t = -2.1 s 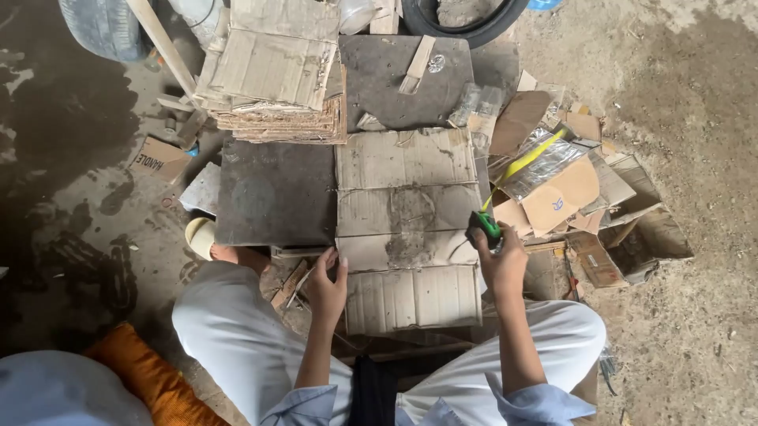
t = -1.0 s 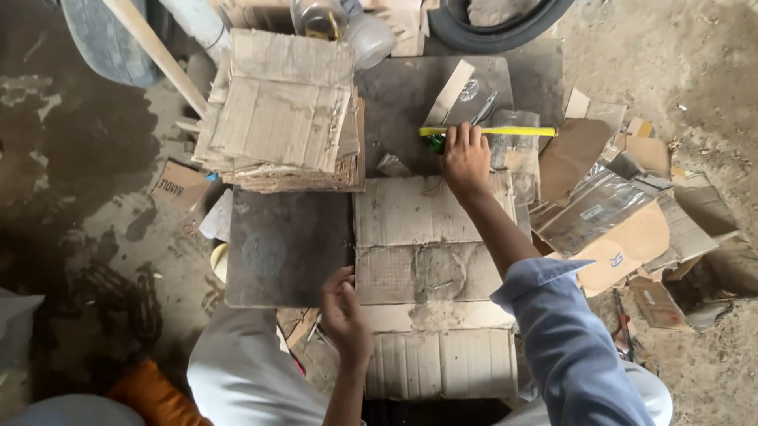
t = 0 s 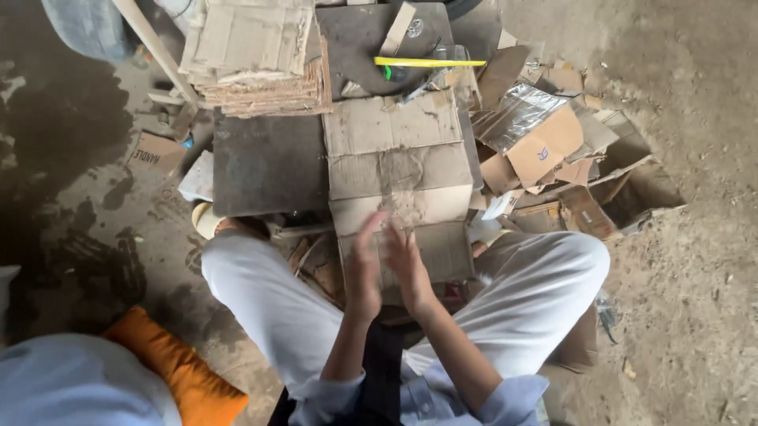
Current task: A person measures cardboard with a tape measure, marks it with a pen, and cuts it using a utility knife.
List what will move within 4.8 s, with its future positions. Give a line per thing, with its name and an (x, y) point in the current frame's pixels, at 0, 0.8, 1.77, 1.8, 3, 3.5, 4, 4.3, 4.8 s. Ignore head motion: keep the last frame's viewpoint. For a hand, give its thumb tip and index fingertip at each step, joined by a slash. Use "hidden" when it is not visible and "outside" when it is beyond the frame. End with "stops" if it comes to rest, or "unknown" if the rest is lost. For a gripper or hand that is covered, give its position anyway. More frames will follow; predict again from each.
flattened Sun Fresh cardboard box: (399, 187) (398, 188) (401, 78) (400, 78) (402, 84) (404, 84) (411, 150) (404, 191) (401, 183)
red-handled knife: hidden hidden (389, 186) (389, 186) (389, 186) (386, 189) (482, 207) (592, 164) (388, 176)
orange hacksaw blade: hidden hidden (436, 174) (436, 174) (535, 154) (487, 225) (602, 200) (685, 201) (573, 156)
left hand: (368, 234)/(382, 205) (335, 219)/(330, 219) (314, 128)/(317, 132) (314, 130)/(316, 132) (310, 133)/(313, 134) (313, 131)/(313, 133) (318, 179)/(323, 182) (331, 217)/(331, 223) (351, 204)/(354, 197)
right hand: (411, 234)/(391, 222) (466, 197)/(469, 199) (442, 179)/(451, 178) (441, 180)/(452, 179) (605, 137)/(610, 139) (389, 210)/(389, 178) (500, 208)/(494, 204) (591, 159)/(602, 158) (396, 174)/(387, 172)

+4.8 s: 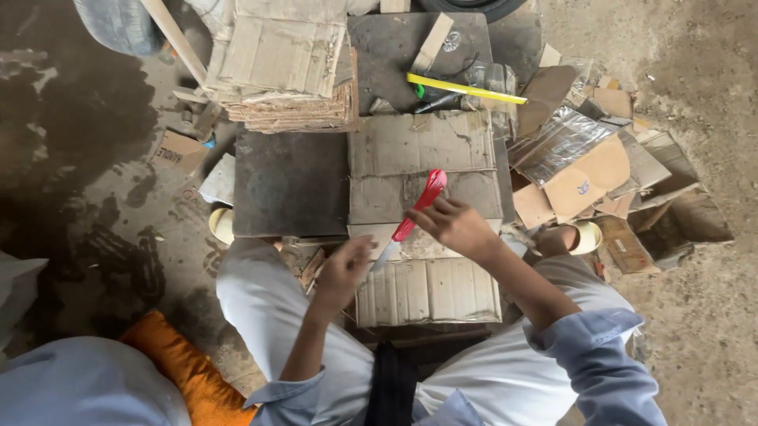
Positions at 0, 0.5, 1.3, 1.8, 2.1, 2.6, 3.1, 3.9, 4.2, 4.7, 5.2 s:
red-handled knife: (412, 217) (391, 205) (349, 192) (353, 199) (468, 156) (474, 248) (476, 243) (473, 242) (474, 242) (491, 220) (459, 134)
orange hacksaw blade: (626, 222) (507, 165) (392, 211) (335, 217) (373, 189) (444, 181) (451, 172) (446, 176) stops
left hand: (371, 248)/(374, 237) (390, 224)/(386, 227) (392, 230)/(393, 224) (342, 238)/(340, 240) (382, 222)/(374, 222) (455, 197)/(444, 200) (445, 152)/(453, 128) (446, 158)/(443, 135) (453, 174)/(440, 134) (454, 186)/(439, 134) (452, 191)/(438, 136)
right hand: (421, 216)/(411, 214) (432, 218)/(414, 212) (427, 255)/(439, 232) (362, 193)/(345, 193) (464, 169)/(468, 146) (455, 245)/(445, 252) (449, 243)/(447, 250) (450, 247)/(449, 254) (453, 247)/(451, 253) (485, 221)/(495, 210) (461, 156)/(462, 133)

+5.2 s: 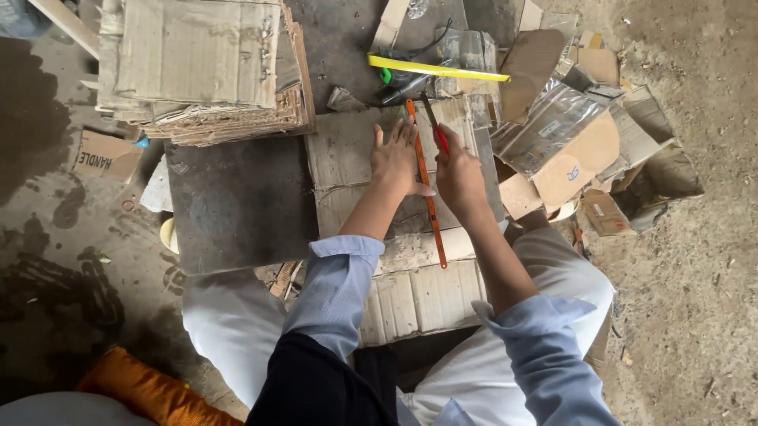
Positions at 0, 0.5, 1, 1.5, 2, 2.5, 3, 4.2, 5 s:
orange hacksaw blade: (426, 183) (427, 185) (426, 183) (428, 184) (427, 183) (427, 184) (425, 183) (492, 200) (404, 228)
clear grey pen: (405, 90) (405, 90) (422, 95) (444, 102) (443, 112) (469, 175) (461, 190) (569, 283) (503, 213)
left hand: (435, 196)/(413, 130) (430, 198)/(414, 130) (413, 169)/(415, 128) (435, 198)/(413, 136) (417, 192)/(414, 135) (435, 196)/(412, 132) (414, 200)/(413, 129) (325, 209)/(324, 193) (352, 282)/(338, 256)
right hand: (443, 158)/(442, 130) (427, 108)/(418, 100) (415, 87)/(415, 84) (455, 105)/(461, 100) (440, 113)/(445, 109) (465, 177)/(467, 169) (468, 194)/(472, 187) (547, 261)/(541, 263) (483, 222)/(493, 235)

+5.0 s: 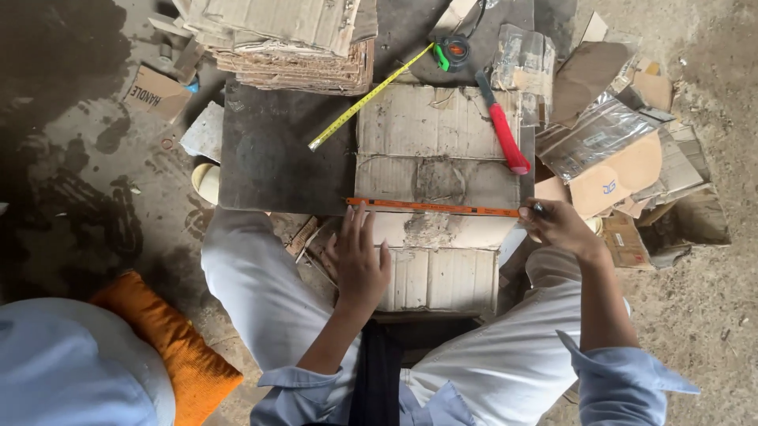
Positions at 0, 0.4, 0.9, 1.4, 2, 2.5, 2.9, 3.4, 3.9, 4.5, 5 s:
orange hacksaw blade: (438, 207) (431, 202) (430, 199) (431, 199) (430, 199) (429, 197) (427, 199) (427, 198) (426, 198) (429, 201) (431, 206)
clear grey pen: (539, 209) (532, 209) (529, 208) (530, 211) (527, 199) (508, 178) (399, 185) (404, 191) (513, 192) (517, 213) (440, 131)
left hand: (382, 244)/(376, 214) (407, 241)/(389, 198) (408, 235)/(389, 194) (412, 233)/(392, 198) (415, 237)/(391, 198) (429, 240)/(400, 198) (438, 249)/(417, 202) (440, 250)/(418, 206) (438, 248)/(415, 200) (428, 239)/(407, 194) (434, 241)/(434, 202)
right hand: (518, 214)/(525, 229) (512, 206)/(516, 219) (510, 206)/(514, 220) (515, 204)/(522, 214) (507, 199)/(515, 198) (517, 169)/(509, 170) (400, 172)/(403, 168) (402, 183)/(405, 177) (518, 184)/(522, 179) (505, 211)/(512, 187) (525, 252)/(480, 192)

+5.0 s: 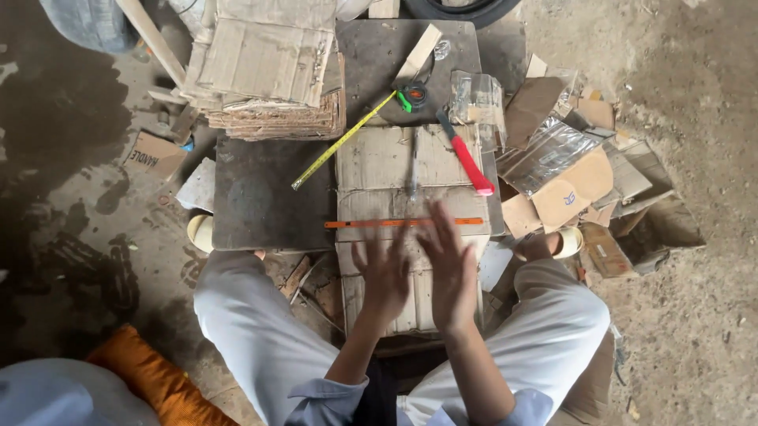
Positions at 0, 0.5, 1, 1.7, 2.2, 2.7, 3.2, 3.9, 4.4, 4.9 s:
flattened Sun Fresh cardboard box: (411, 220) (411, 220) (411, 220) (411, 220) (411, 220) (411, 220) (411, 220) (417, 226) (474, 210) (444, 186)
red-handled knife: (465, 156) (465, 156) (465, 156) (465, 156) (465, 156) (465, 156) (467, 160) (467, 262) (504, 269) (464, 231)
orange hacksaw blade: (404, 222) (413, 221) (407, 221) (402, 220) (383, 136) (375, 93) stops
clear grey pen: (413, 166) (413, 166) (413, 166) (439, 158) (499, 141) (379, 107) (379, 107) hidden hidden hidden
left hand: (411, 254)/(406, 219) (384, 234)/(375, 228) (373, 226)/(362, 216) (370, 229)/(359, 222) (354, 164)/(344, 170) (396, 178)/(381, 168) (420, 126)/(418, 127) (419, 130)/(436, 115) (464, 83)/(476, 63) (438, 53)/(460, 45)
right hand: (479, 245)/(439, 202) (470, 209)/(478, 207) (399, 190)/(416, 197) (434, 185)/(439, 197) (487, 169)/(487, 176) (462, 147)/(434, 138) (466, 180)/(484, 176) (462, 285)/(467, 286) (506, 298)/(509, 290) (465, 255)/(463, 254)

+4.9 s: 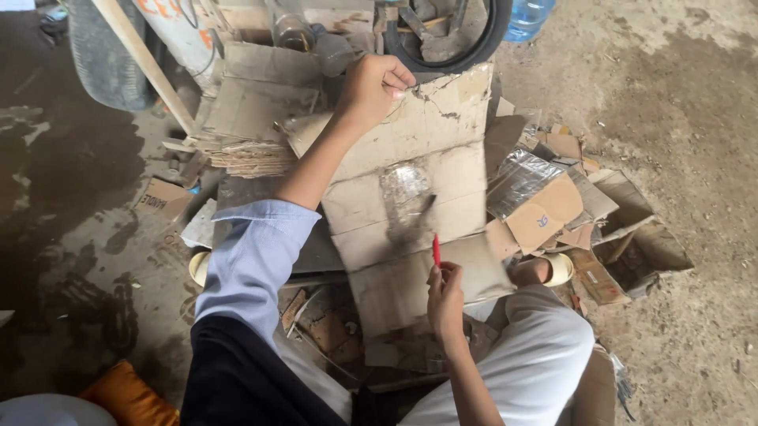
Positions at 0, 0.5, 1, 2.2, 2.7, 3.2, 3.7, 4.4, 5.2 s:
flattened Sun Fresh cardboard box: (405, 199) (374, 218) (375, 188) (379, 205) (391, 216) (396, 208) (414, 207) (423, 216) (415, 230)
red-handled knife: (436, 246) (407, 246) (407, 243) (445, 174) (456, 193) (464, 189) (481, 180) (493, 173) (482, 192)
left hand: (396, 93)/(412, 85) (385, 152)/(405, 152) (375, 107)/(417, 94) (377, 117)/(406, 98) (401, 137)/(426, 120) (402, 136)/(432, 122) (418, 140)/(448, 138) (431, 143)/(455, 146) (427, 147)/(451, 132)
right hand: (438, 269)/(438, 269) (416, 267)/(417, 266) (410, 263)/(412, 257) (459, 211)/(463, 188) (468, 230)/(471, 207) (473, 229)/(475, 205) (484, 222)/(491, 201) (500, 204)/(504, 179) (491, 225)/(496, 203)

